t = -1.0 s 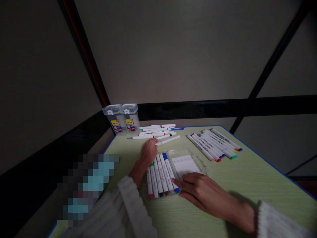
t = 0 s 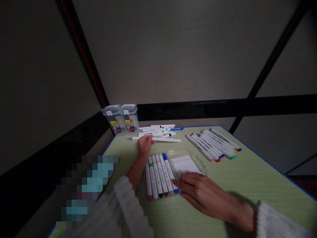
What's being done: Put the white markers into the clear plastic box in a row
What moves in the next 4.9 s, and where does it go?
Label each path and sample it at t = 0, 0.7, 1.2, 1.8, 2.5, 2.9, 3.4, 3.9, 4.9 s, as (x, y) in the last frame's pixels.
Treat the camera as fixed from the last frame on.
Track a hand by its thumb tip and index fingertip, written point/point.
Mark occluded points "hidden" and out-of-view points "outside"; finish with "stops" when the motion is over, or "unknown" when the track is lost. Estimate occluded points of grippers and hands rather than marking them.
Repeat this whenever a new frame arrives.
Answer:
white marker with white cap: (165, 139) (170, 145) (171, 148) (172, 153) (170, 158) (170, 159) (171, 161) (172, 163) (173, 164)
left hand: (154, 134)/(153, 137) (155, 133)/(155, 137) (155, 134)/(156, 137) (158, 135)/(158, 140) (160, 136)/(160, 143) (161, 136)/(162, 144) (163, 140)/(166, 144) (167, 143)/(166, 144) (167, 143)/(165, 143)
right hand: (182, 193)/(171, 184) (181, 196)/(171, 184) (185, 190)/(169, 183) (180, 195)/(171, 187) (188, 180)/(179, 177) (185, 183)/(177, 178) (190, 185)/(174, 177) (187, 187)/(174, 180) (189, 186)/(175, 182)

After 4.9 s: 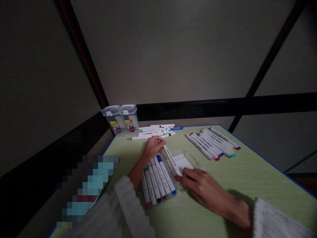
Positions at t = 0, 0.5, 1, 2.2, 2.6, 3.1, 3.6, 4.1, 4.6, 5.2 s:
white marker with white cap: (173, 163) (172, 163) (173, 163) (173, 168) (173, 168) (174, 171) stops
left hand: (166, 143)/(165, 143) (167, 142)/(164, 143) (167, 141)/(166, 142) (165, 148)/(164, 147) (164, 148)/(166, 148) (166, 151)/(166, 150) stops
right hand: (189, 185)/(174, 180) (183, 185)/(175, 181) (183, 184)/(176, 181) (183, 189)/(176, 182) (183, 189)/(176, 182) (183, 195)/(174, 184) (182, 193)/(173, 182) (182, 193)/(174, 182) (183, 194)/(175, 185) (183, 196)/(175, 184)

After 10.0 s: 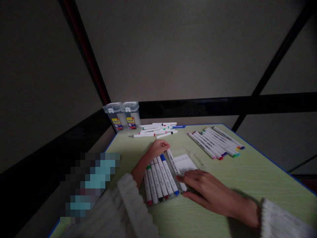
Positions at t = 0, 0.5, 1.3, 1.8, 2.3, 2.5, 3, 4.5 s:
white marker with white cap: (176, 169) (176, 169) (176, 170) (176, 170) (176, 170) (176, 169) (177, 170) (184, 163)
right hand: (184, 194)/(176, 184) (183, 194)/(175, 183) (184, 194)/(176, 184) (184, 194)/(175, 183) (184, 195)/(176, 184) (183, 194)/(177, 184) (184, 195)/(177, 185) (193, 172)/(188, 169)

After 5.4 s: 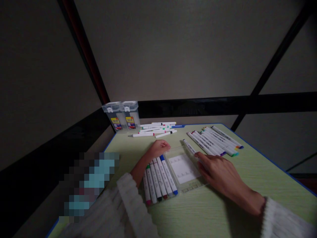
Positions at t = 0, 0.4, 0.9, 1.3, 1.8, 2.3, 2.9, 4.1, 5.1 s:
white marker with white cap: (195, 153) (196, 153) (198, 151) (198, 151) (200, 150) stops
left hand: (170, 149)/(170, 149) (169, 149)/(170, 149) (170, 148)/(170, 149) (169, 148)/(170, 149) (169, 149)/(170, 149) (169, 149)/(170, 149) (164, 144)/(161, 139) (162, 145)/(165, 146) (159, 143)/(160, 140)
right hand: (203, 164)/(199, 161) (204, 162)/(196, 156) (209, 162)/(199, 155) (204, 161)/(200, 155) (198, 164)/(202, 160) (197, 165)/(203, 161) (187, 176)/(186, 167) (188, 175)/(187, 173) (188, 175)/(188, 175)

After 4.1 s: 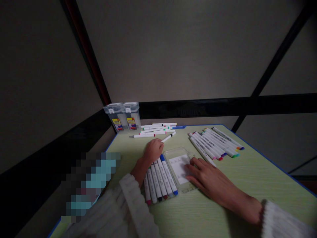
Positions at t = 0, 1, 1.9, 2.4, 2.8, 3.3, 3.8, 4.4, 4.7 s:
white marker with black band: (167, 138) (166, 139) (171, 138) (183, 141) (192, 146) (197, 149) (195, 144) (188, 148) (185, 149)
left hand: (163, 146)/(166, 147) (159, 144)/(161, 141) (164, 141)/(164, 146) (173, 143)/(172, 151) (178, 147)/(177, 154) (183, 149)/(183, 156) (188, 162)/(185, 161) (189, 162)/(191, 163) (188, 161)/(188, 166)
right hand: (188, 176)/(187, 173) (189, 176)/(188, 175) (189, 176)/(188, 174) (190, 175)/(184, 158) (191, 174)/(186, 152) (192, 173)/(188, 150) (192, 173)/(187, 150) (189, 171)/(183, 153) (192, 169)/(184, 156)

